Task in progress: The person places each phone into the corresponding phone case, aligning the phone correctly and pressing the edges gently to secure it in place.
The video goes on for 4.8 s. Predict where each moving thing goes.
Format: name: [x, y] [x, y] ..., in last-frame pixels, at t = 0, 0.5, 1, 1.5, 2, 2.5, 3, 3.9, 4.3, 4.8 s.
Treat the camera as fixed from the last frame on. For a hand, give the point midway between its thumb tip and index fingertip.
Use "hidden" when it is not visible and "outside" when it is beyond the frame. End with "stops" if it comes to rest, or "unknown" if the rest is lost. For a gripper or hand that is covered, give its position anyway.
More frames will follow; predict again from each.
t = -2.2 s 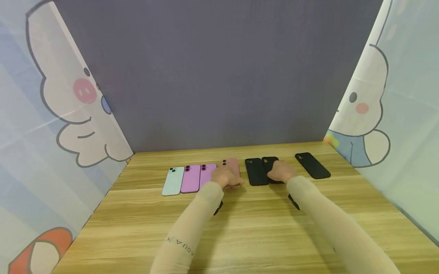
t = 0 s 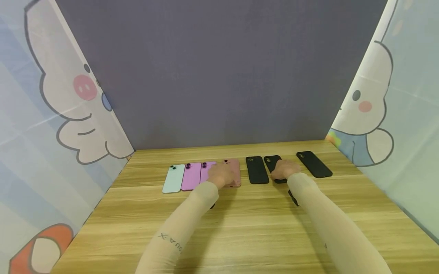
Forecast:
left hand: [230, 177] [219, 182] [213, 175] [213, 179] [216, 182] [216, 180] [215, 179] [207, 173] [207, 174] [207, 170]

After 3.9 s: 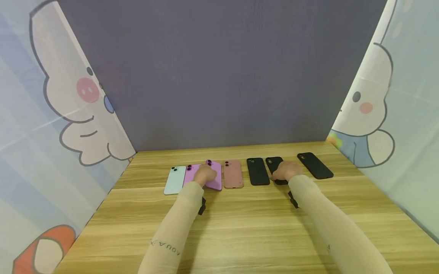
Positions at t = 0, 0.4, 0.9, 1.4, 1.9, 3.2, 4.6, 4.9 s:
purple phone: [214, 175] [214, 175] [215, 174] [216, 169] [221, 169] [229, 163] stops
black phone case: [277, 170] [278, 171] [278, 170] [272, 168] [261, 168] [244, 163] [237, 161] [236, 160]
left hand: [208, 174] [209, 175] [208, 171] [206, 168] [211, 168] [220, 163] [223, 163] [224, 162]
right hand: [278, 179] [278, 178] [277, 178] [271, 178] [264, 176] [246, 167] [237, 169] [235, 171]

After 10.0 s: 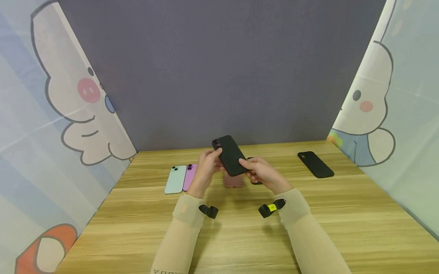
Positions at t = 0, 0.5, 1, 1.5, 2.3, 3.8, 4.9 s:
left hand: [221, 151] [217, 150] [217, 149] [211, 148] [213, 149] [211, 149] [215, 152]
right hand: [240, 168] [240, 166] [242, 166] [244, 164] [245, 166] [249, 163] [250, 158]

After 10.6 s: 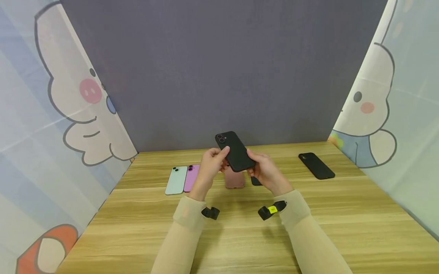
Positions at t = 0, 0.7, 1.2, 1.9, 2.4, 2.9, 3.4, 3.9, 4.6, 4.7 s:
purple phone: [236, 151] [232, 155] [231, 159] [225, 164] [219, 167] [215, 172] stops
black phone case: [236, 151] [232, 155] [231, 159] [225, 164] [219, 167] [215, 172] stops
left hand: [227, 153] [236, 159] [235, 167] [232, 179] [224, 184] [221, 186] stops
right hand: [246, 155] [238, 163] [238, 169] [232, 174] [239, 174] [256, 174] [270, 171] [288, 170] [302, 165] [305, 167]

